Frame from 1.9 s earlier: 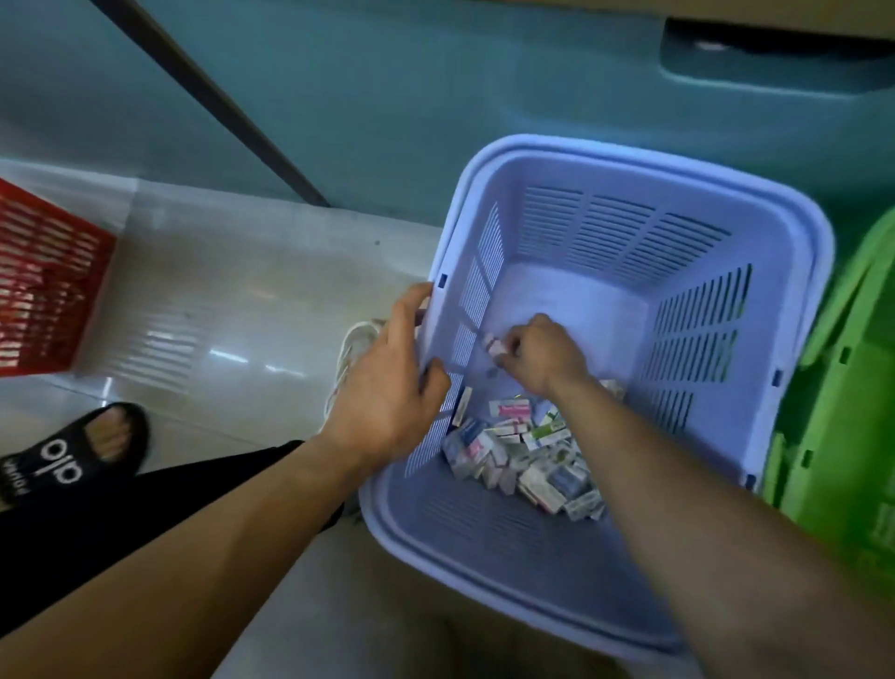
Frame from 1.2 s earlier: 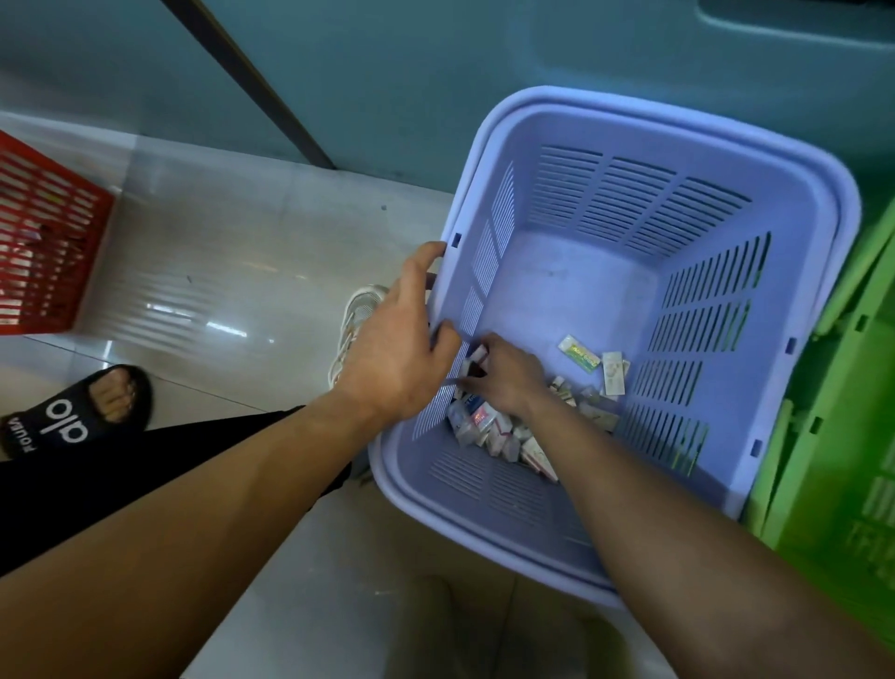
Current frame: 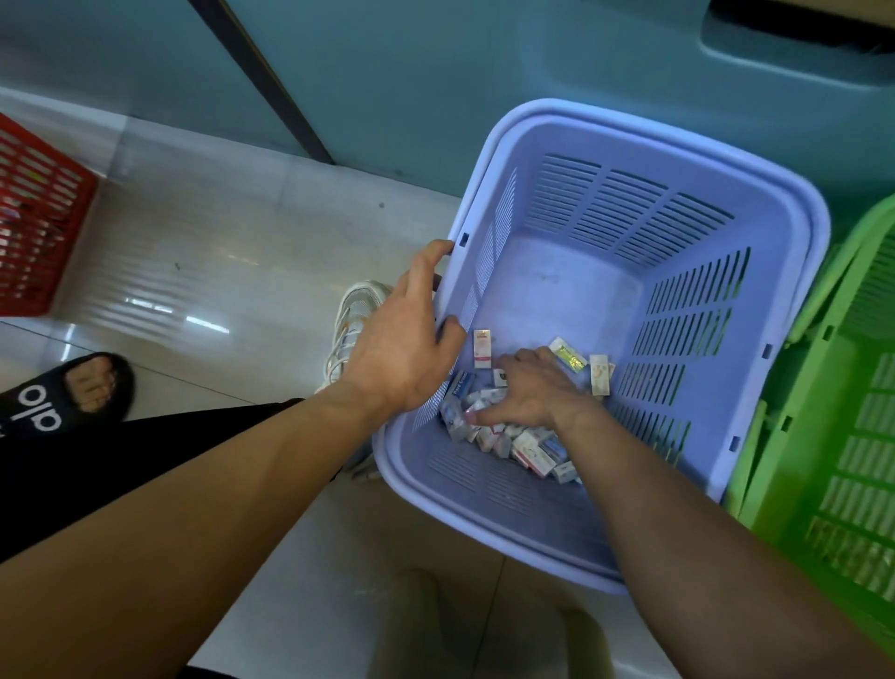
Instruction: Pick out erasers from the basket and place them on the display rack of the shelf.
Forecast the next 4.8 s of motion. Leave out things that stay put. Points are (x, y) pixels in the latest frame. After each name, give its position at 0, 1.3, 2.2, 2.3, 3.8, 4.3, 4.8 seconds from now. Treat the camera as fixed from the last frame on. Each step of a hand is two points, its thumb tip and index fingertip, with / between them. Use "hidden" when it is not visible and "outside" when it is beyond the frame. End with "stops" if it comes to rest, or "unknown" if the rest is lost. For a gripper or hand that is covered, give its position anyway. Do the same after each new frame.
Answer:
purple plastic basket: (590, 343) (592, 345) (582, 354) (573, 352) (597, 383) stops
handful of wrapped erasers: hidden (488, 409) (504, 350) (540, 339) (766, 319) (773, 316) (733, 317)
white fruit-print eraser: hidden hidden hidden hidden (875, 328) outside (848, 326)
left hand: (453, 316)/(447, 238) (454, 314)/(447, 238) (462, 319)/(450, 240) (468, 315)/(450, 244) (697, 274)/(722, 269) (710, 248)/(680, 261) (726, 286)/(679, 270)
right hand: (468, 420)/(492, 360) (468, 444)/(465, 392) (480, 384)/(484, 356) (502, 368)/(518, 343) (744, 330)/(758, 282) (756, 324)/(805, 283) (740, 329)/(758, 282)

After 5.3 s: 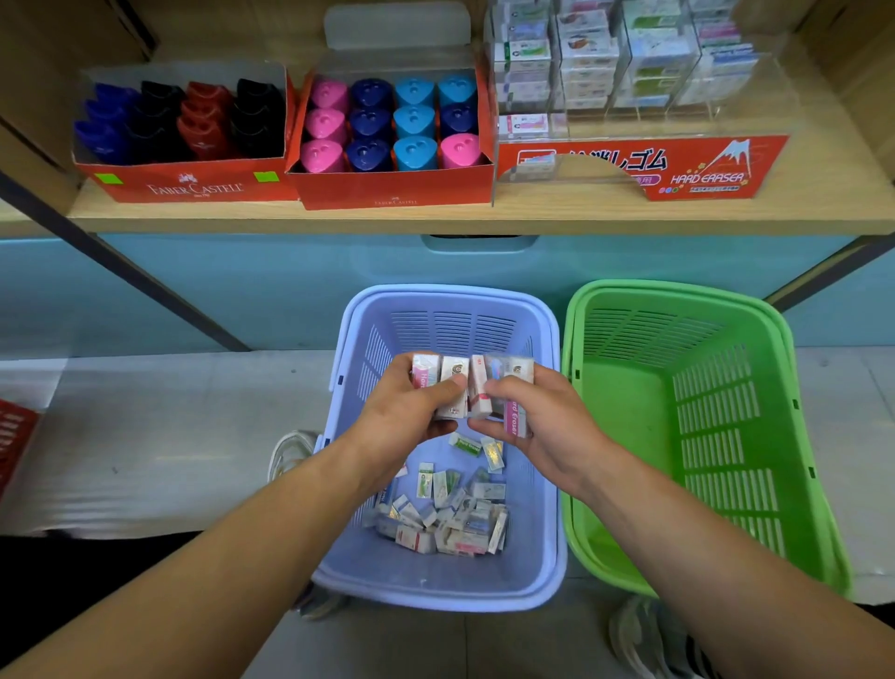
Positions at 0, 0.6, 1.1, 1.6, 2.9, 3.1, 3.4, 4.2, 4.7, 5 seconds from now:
handful of wrapped erasers: (471, 384) (461, 389) (449, 386) (434, 374) (475, 365) (479, 360) (479, 327) (495, 158) (440, 107) (431, 104)
white fruit-print eraser: (519, 372) (508, 381) (511, 380) (519, 380) (545, 386) (544, 387) (552, 350) (611, 178) (589, 9) (582, 18)
pink-sleeved eraser: hidden hidden (493, 391) (500, 385) (502, 376) (507, 377) hidden hidden hidden hidden
left hand: (460, 375)/(449, 365) (470, 389)/(449, 367) (471, 383)/(444, 358) (469, 374)/(454, 354) (513, 359)/(490, 333) (521, 361)/(500, 333) (514, 331)/(503, 304) (532, 181)/(527, 134) (484, 122)/(467, 77) (474, 119)/(457, 77)
right hand: (484, 389)/(473, 374) (469, 405)/(466, 382) (473, 395)/(475, 379) (481, 382)/(484, 374) (506, 382)/(506, 365) (509, 381)/(506, 366) (525, 368)/(513, 335) (633, 191)/(628, 157) outside (611, 20)/(611, 4)

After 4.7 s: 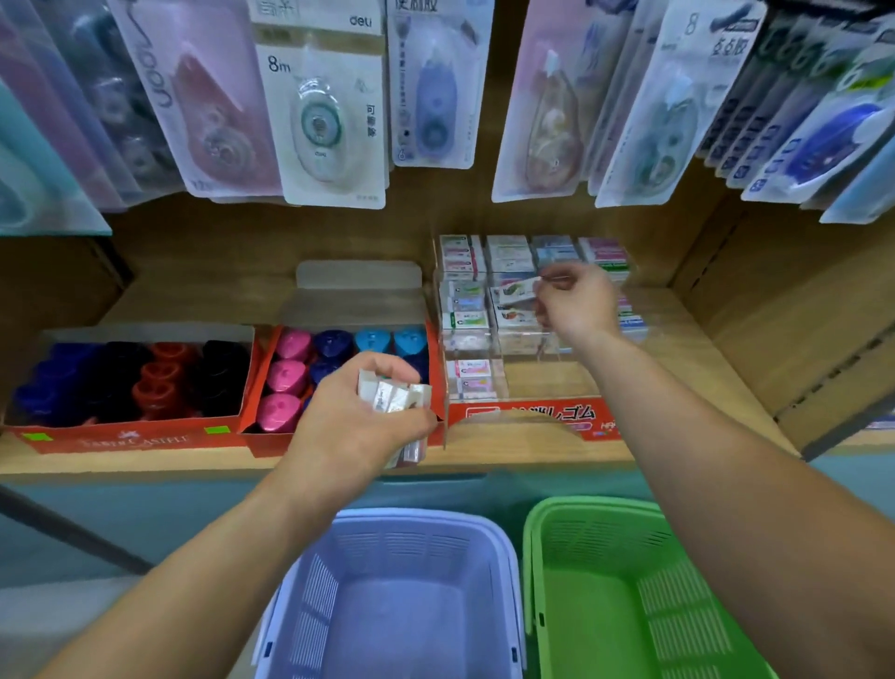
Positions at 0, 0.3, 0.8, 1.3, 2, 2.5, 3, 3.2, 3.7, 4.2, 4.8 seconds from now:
handful of wrapped erasers: (396, 406) (387, 403) (395, 431) (419, 424) (433, 406) (432, 413) (430, 436) (423, 442) (419, 440) (382, 413) (374, 415)
pink-sleeved eraser: hidden hidden (429, 440) (539, 402) (621, 297) (615, 304) stops
pale blue eraser: hidden hidden hidden hidden hidden hidden (469, 434) (468, 448) (518, 449) (476, 363) (471, 383)
left hand: (435, 418)/(420, 383) (426, 415)/(411, 382) (441, 423)/(424, 390) (468, 439)/(452, 395) (484, 428)/(467, 388) (478, 432)/(460, 391) (479, 441)/(464, 404) (475, 442)/(464, 407) (470, 454)/(451, 405) (429, 424)/(414, 384) (419, 429)/(403, 385)
right hand: (539, 283)/(537, 270) (533, 300)/(532, 287) (438, 441)/(427, 396) (541, 398)/(534, 371) (639, 282)/(636, 274) (631, 306)/(629, 296) (475, 438)/(468, 404) (476, 459)/(473, 415) (520, 456)/(523, 419) (488, 355)/(490, 346) (473, 363)/(459, 353)

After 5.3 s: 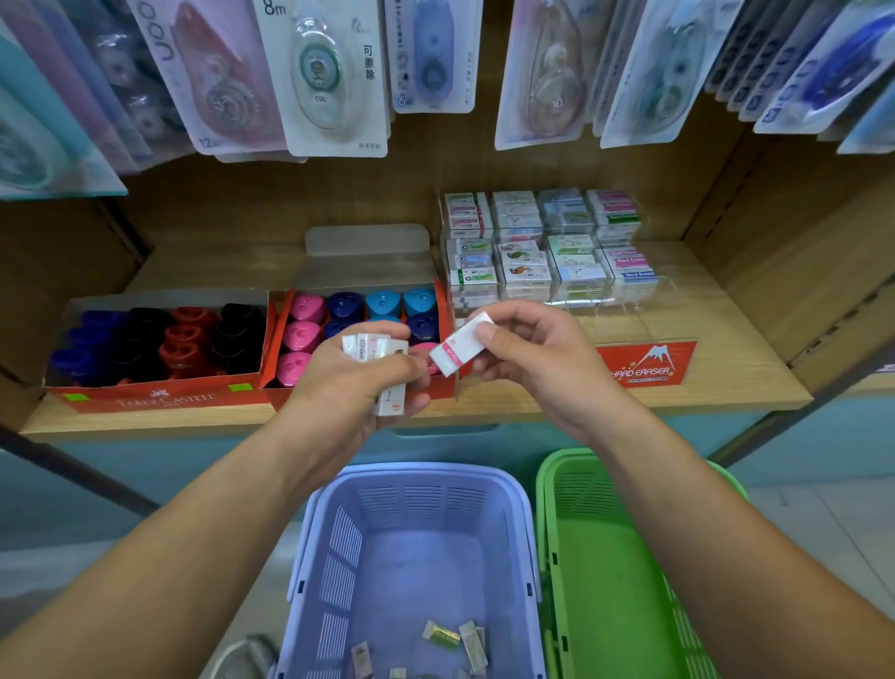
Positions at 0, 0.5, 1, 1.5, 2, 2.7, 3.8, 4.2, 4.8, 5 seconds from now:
handful of wrapped erasers: (380, 364) (408, 366) (427, 368) (383, 387) (365, 379) (398, 382) (423, 381) (438, 354) (420, 345) (420, 350)
white eraser with pink stripe: (463, 343) (481, 344) (490, 356) (487, 309) (476, 314) (482, 319) stops
white fruit-print eraser: hidden hidden hidden hidden hidden (416, 398) (544, 375) (561, 268) (520, 256) (523, 256)
pink-sleeved eraser: hidden hidden hidden hidden hidden hidden hidden (420, 347) (402, 344) (402, 348)
left hand: (427, 365)/(416, 330) (460, 359)/(443, 336) (469, 373)/(455, 346) (431, 390)/(406, 365) (411, 378)/(385, 356) (447, 361)/(422, 357) (463, 410)/(446, 366) (473, 355)/(455, 327) (451, 355)/(438, 331) (457, 359)/(440, 335)
right hand: (478, 332)/(469, 326) (494, 352)/(491, 330) (505, 375)/(511, 338) (500, 302)/(498, 289) (492, 298)/(493, 292) (421, 418)/(424, 370) (564, 382)/(570, 358) (576, 269)/(583, 252) (536, 239)/(537, 235) (487, 287)/(474, 278)

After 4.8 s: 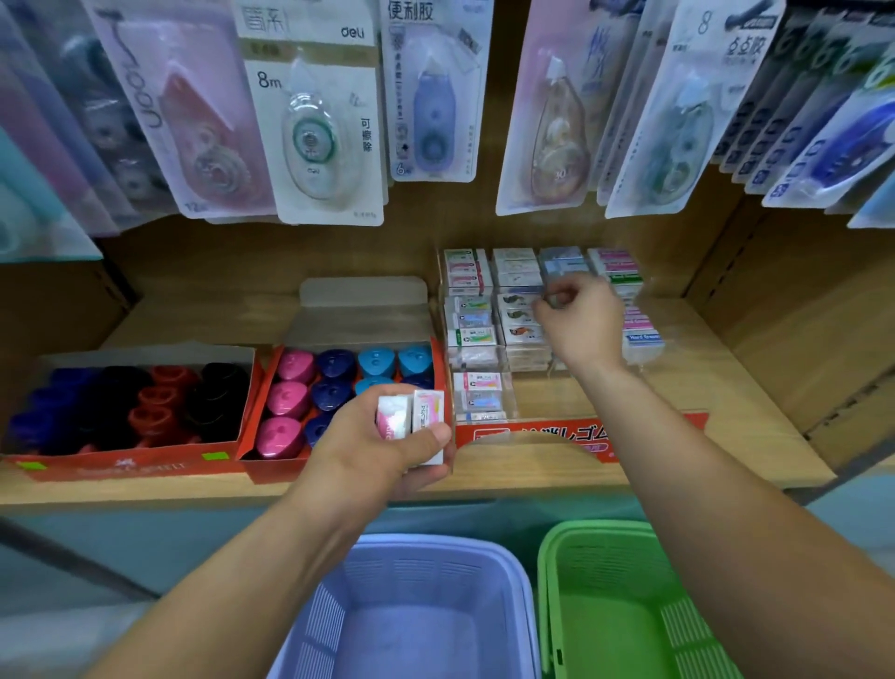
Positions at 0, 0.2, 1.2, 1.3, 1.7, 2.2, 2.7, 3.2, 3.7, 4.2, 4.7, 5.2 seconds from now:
handful of wrapped erasers: (413, 419) (413, 427) (398, 427) (403, 435) (387, 433) (390, 429) hidden hidden hidden hidden hidden hidden
white eraser with pink stripe: (429, 420) (437, 420) (469, 427) (479, 440) (495, 386) (477, 382) stops
green-sleeved eraser: hidden hidden (413, 424) (419, 432) (400, 432) (409, 427) (492, 438) (669, 342) (622, 304) (629, 306) (638, 308) (638, 308)
pink-sleeved eraser: (393, 417) (391, 428) (384, 436) (390, 443) (373, 437) (370, 436) (396, 451) (486, 407) (496, 384) (523, 388) (630, 362) (644, 330)
left hand: (447, 432)/(433, 402) (453, 439)/(435, 408) (440, 431)/(426, 405) (443, 440)/(429, 419) (421, 443)/(405, 424) (423, 451)/(410, 419) (440, 460)/(434, 433) (494, 417)/(484, 390) (493, 402)/(494, 380) (498, 409)/(508, 379) (532, 420)/(535, 396) (503, 402)/(500, 373)
right hand: (537, 300)/(538, 295) (487, 356)/(473, 346) (488, 447)/(486, 424) (500, 458)/(500, 436) (515, 389)/(516, 377) (491, 391)/(479, 376) (503, 437)/(505, 415) (666, 346)/(677, 339) (631, 298)/(629, 291) (592, 330)/(580, 321) (619, 370)/(620, 343) (649, 319)/(636, 314)

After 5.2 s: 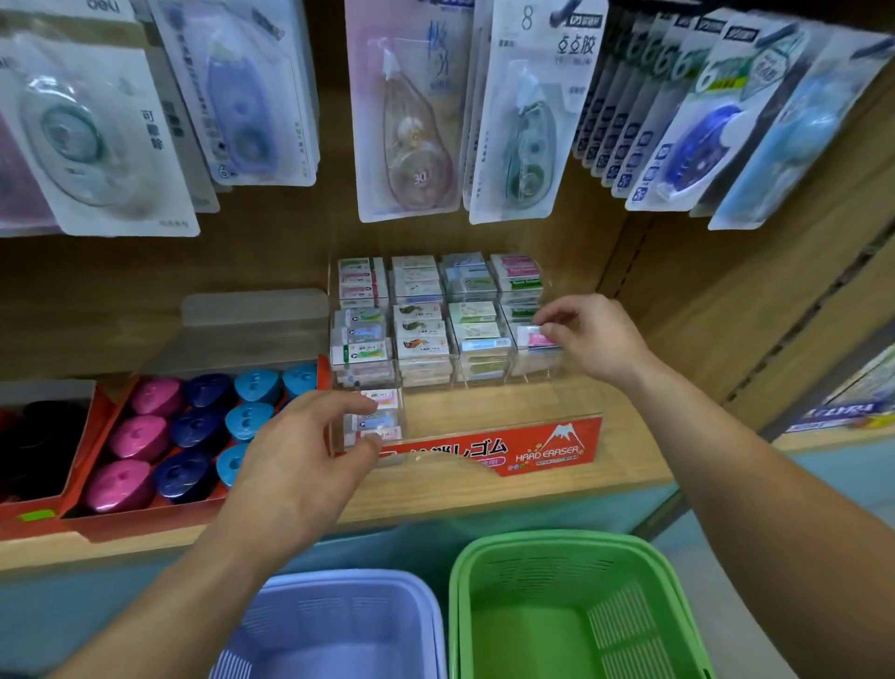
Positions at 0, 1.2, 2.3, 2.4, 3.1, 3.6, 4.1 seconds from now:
purple plastic basket: (336, 637) (336, 637) outside outside outside outside outside
left hand: (376, 426)/(377, 393) (297, 528)/(308, 478) outside outside outside outside outside
right hand: (545, 325)/(533, 320) (466, 447)/(465, 411) outside outside outside outside outside

